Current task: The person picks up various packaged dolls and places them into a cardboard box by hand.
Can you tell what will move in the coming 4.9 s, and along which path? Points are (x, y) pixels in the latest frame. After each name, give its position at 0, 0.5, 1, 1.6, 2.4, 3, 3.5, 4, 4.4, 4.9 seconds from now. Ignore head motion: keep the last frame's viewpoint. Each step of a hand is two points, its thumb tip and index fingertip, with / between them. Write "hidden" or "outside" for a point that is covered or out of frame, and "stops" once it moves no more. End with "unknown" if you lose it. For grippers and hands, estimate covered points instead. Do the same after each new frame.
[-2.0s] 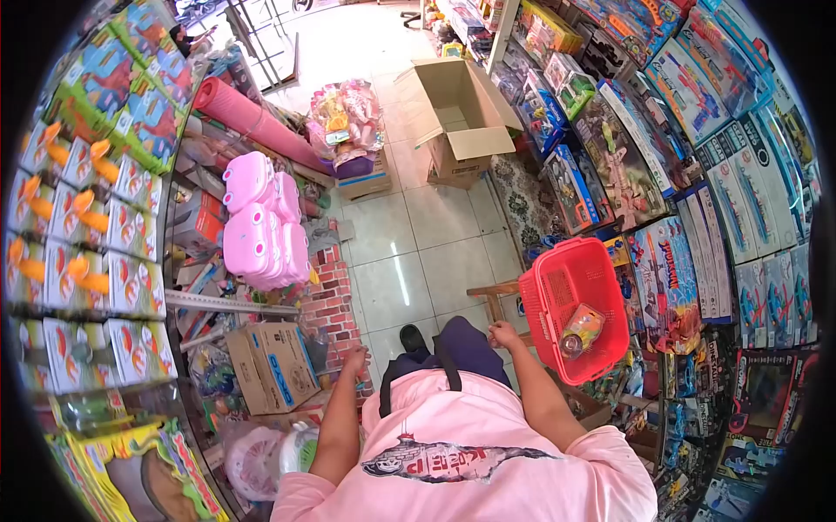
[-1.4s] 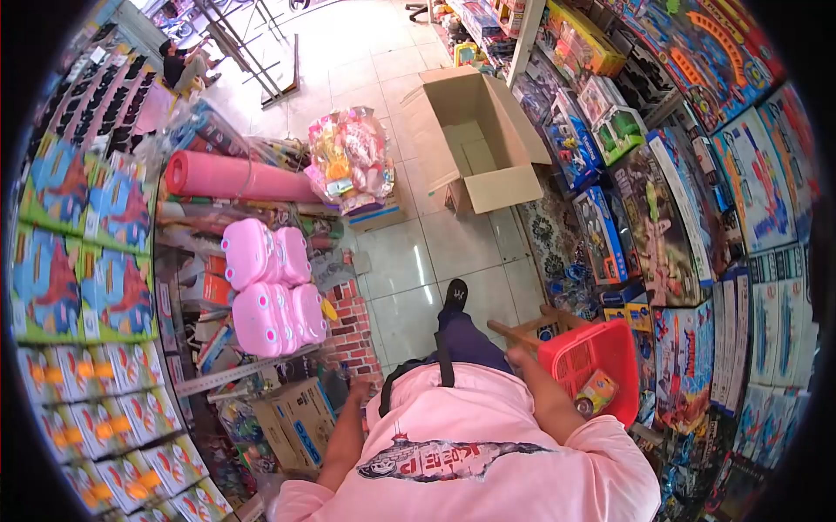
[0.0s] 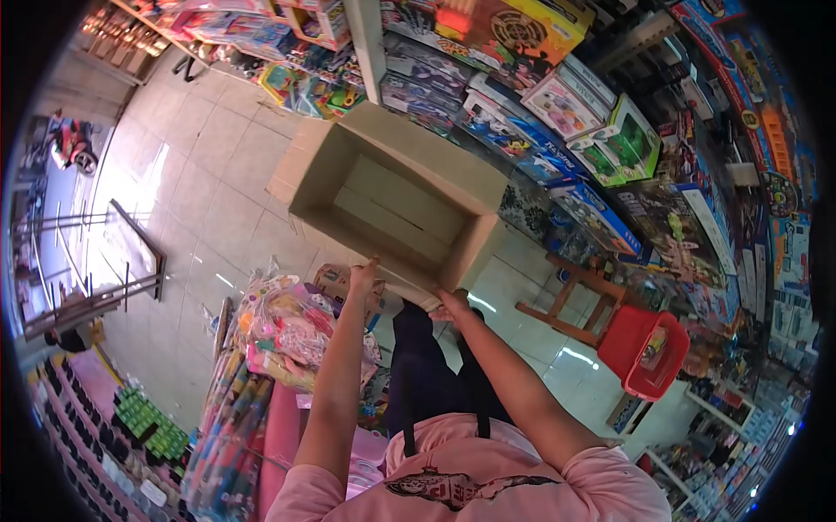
large open cardboard box: (392, 206) (417, 204) (491, 262) (656, 378) (685, 467) (663, 485) (661, 474) (679, 441) (689, 415) (698, 401)
left hand: (376, 257)/(370, 265) (406, 277)/(400, 269) (392, 311)/(364, 293) (501, 467)/(489, 413) (696, 420)/(697, 408) (682, 433)/(688, 425) (676, 436)/(678, 429) (678, 411)/(679, 405) (681, 399)/(681, 391) (684, 415)/(683, 408)
right hand: (432, 287)/(443, 295) (472, 302)/(487, 288) (535, 376)/(545, 360) (612, 476)/(625, 466) outside outside outside/(606, 516) (646, 495)/(643, 488) (672, 466)/(667, 461) (697, 432)/(688, 431)

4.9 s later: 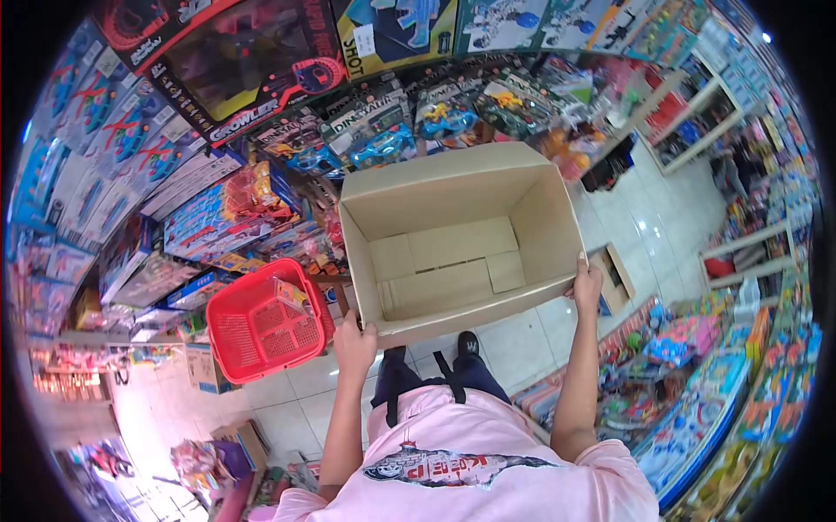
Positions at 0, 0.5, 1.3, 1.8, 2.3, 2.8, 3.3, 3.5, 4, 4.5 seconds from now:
large open cardboard box: (460, 245) (476, 232) (459, 229) stops
red plastic basket with a packaged toy: (269, 320) (269, 320) (269, 320) (269, 320) (269, 320) (247, 340) (225, 391) (204, 401) (183, 404) (172, 384)
left hand: (370, 325)/(360, 319) (406, 311)/(395, 313) (406, 424)/(405, 432) (353, 432)/(358, 434) (251, 388)/(258, 382) (213, 394)/(219, 389) (214, 432)/(212, 429) (201, 442)/(200, 439) (188, 439)/(190, 439) (168, 411)/(174, 413)
right hand: (583, 252)/(573, 269) (592, 216)/(584, 227) (524, 358)/(530, 362) (458, 357)/(463, 358) (330, 334)/(341, 331) (276, 325)/(274, 319) (191, 346)/(191, 343) (168, 364)/(169, 356) (173, 390)/(176, 384) (162, 364)/(166, 361)

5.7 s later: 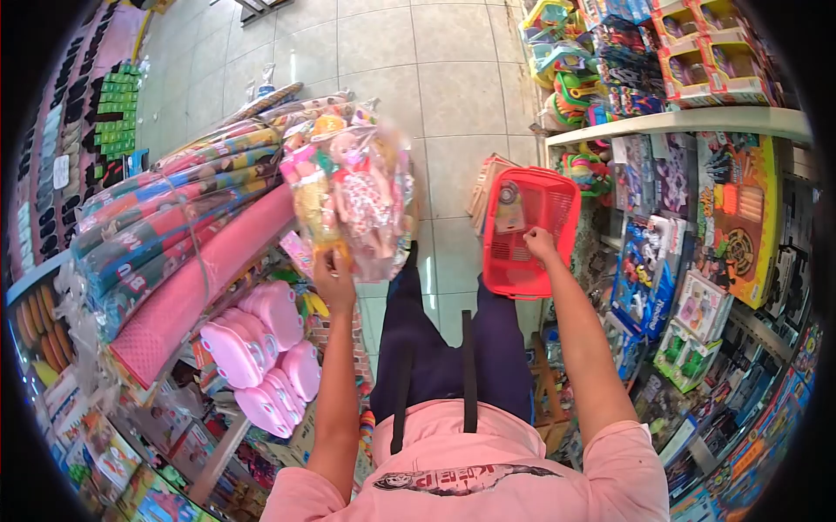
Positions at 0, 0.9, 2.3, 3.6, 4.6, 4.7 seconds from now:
purple basket piled with packaged dolls: (350, 196) (356, 208) (435, 385) (526, 485) (519, 497) (519, 497)
bagged baby doll in floral dress: (366, 193) (380, 198) (470, 396) (527, 495) outside outside
bagged doll in gold dress: (317, 209) (330, 213) (416, 376) (529, 468) (530, 506) (529, 508)
bagged blonde doll in red dress: hidden hidden hidden (479, 492) (510, 516) (510, 516)
bagged doll in green dress: hidden (330, 153) (469, 366) (574, 482) (553, 503) (553, 503)
left hand: (337, 250)/(338, 248) (305, 194)/(319, 192) (396, 386)/(405, 373) (543, 469)/(544, 459) outside outside
right hand: (524, 236)/(527, 237) (401, 179)/(395, 187) (480, 434)/(484, 413) (520, 510)/(522, 502) outside outside

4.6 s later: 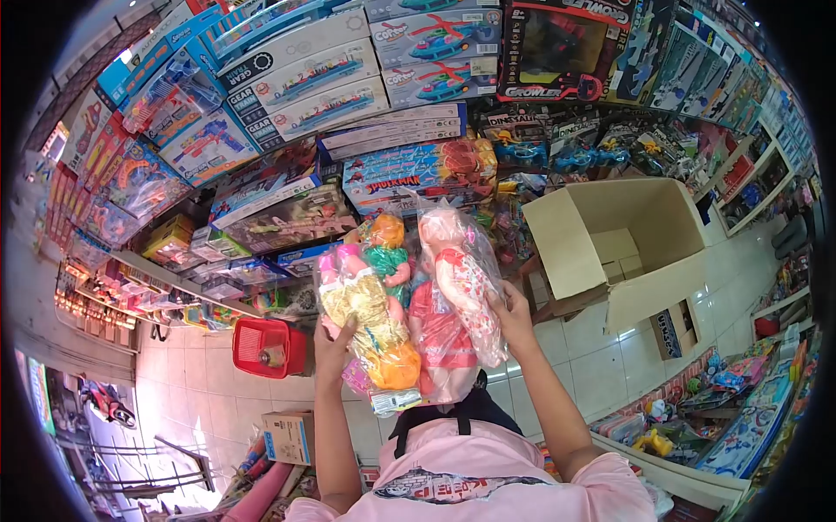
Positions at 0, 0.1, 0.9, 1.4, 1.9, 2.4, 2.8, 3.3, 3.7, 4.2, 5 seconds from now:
bagged baby doll in floral dress: (464, 281) (470, 283) (592, 319) (687, 299) (699, 224) (616, 245) (597, 279) (609, 272) stops
bagged doll in gold dress: (366, 320) (365, 321) (445, 327) (565, 300) (551, 251) (527, 233) (521, 255) (565, 223) (672, 179) (602, 244) (588, 247)
left hand: (355, 320)/(343, 306) (353, 322)/(340, 309) (413, 329)/(427, 309) (552, 311)/(540, 291) (539, 261)/(528, 247) (517, 238)/(509, 231) (526, 259)/(511, 253) (594, 225)/(570, 219) (662, 183)/(645, 173) (591, 238)/(581, 233) (574, 240)/(570, 235)
right hand: (489, 293)/(487, 284) (496, 295)/(493, 285) (605, 351)/(597, 324) (699, 312)/(682, 297) (704, 248)/(704, 223) (635, 249)/(619, 234) (608, 282)/(590, 272) (608, 269)/(597, 252) (693, 160)/(670, 155) (622, 228)/(617, 231) (603, 232)/(607, 235)

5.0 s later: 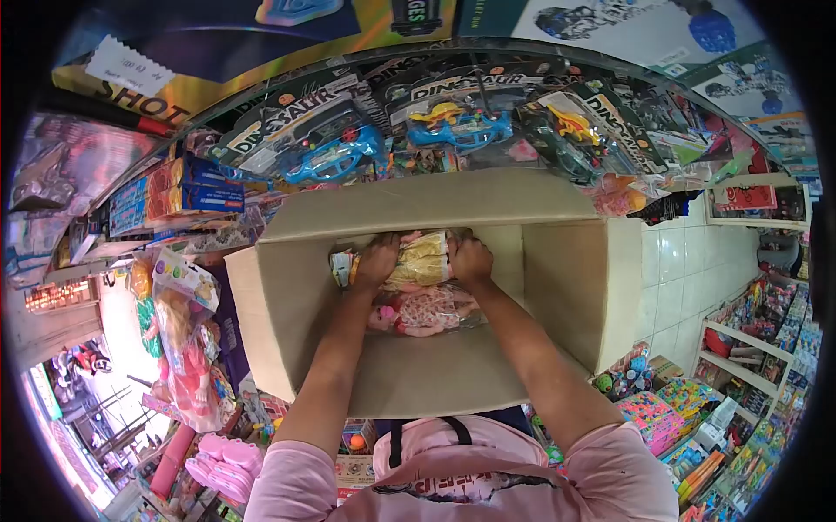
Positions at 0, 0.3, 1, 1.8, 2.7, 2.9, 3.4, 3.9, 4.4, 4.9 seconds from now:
bagged doll in gold dress: (415, 261) (417, 263) (400, 291) stops
bagged blonde doll in red dress: (188, 359) (188, 359) (188, 359) (188, 359) (188, 359) (192, 364) (196, 370) (147, 387) (144, 375) (139, 373)
bagged doll in green dress: (148, 317) (148, 317) (148, 317) (148, 317) (148, 317) (148, 317) (148, 317) (148, 317) (153, 323) (145, 349)
left hand: (394, 246)/(394, 234) (403, 252)/(395, 237) (288, 371)/(287, 367) (333, 424)/(338, 422) (177, 442)/(178, 435) (164, 416)/(160, 406) (165, 396)/(164, 391) (114, 412)/(122, 383) (122, 392)/(124, 378) (117, 392)/(119, 376)
right hand: (452, 239)/(465, 240) (455, 243)/(465, 240) (619, 276)/(611, 269) (428, 359)/(435, 354) (207, 372)/(215, 370) (195, 367)/(208, 364) (173, 371)/(184, 366) (129, 407)/(129, 388) (151, 345)/(175, 333) (149, 364)/(153, 359)

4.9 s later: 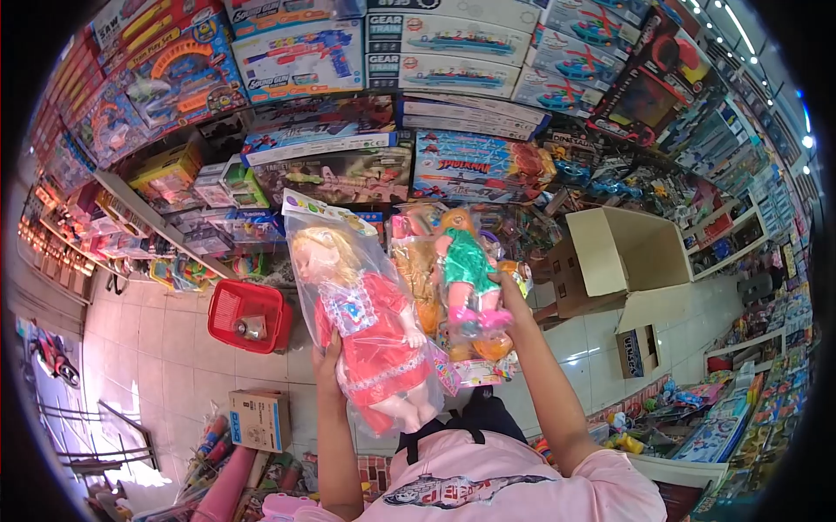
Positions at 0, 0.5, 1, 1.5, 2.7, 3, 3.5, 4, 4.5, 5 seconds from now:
bagged blonde doll in red dress: (366, 326) (469, 319) (577, 328) (590, 294) (558, 259) (563, 282) (595, 280) (630, 221) (620, 248) (605, 260)
bagged doll in green dress: (468, 265) (596, 307) (669, 355) (683, 350) (630, 262) (605, 293) (609, 290) (643, 274) stops
left hand: (335, 335)/(333, 317) (462, 327)/(448, 305) (600, 330)/(582, 310) (610, 301)/(593, 282) (573, 250)/(557, 244) (592, 282)/(566, 279) (634, 281)/(611, 278) (662, 229)/(643, 221) (630, 254)/(611, 268) (633, 256)/(621, 247)
right hand: (490, 273)/(480, 276) (610, 347)/(604, 317) (660, 386)/(664, 361) (678, 373)/(676, 357) (645, 263)/(634, 253) (618, 289)/(604, 283) (616, 285)/(605, 272) (666, 254)/(653, 217) (655, 258)/(642, 231) (623, 268)/(613, 241)

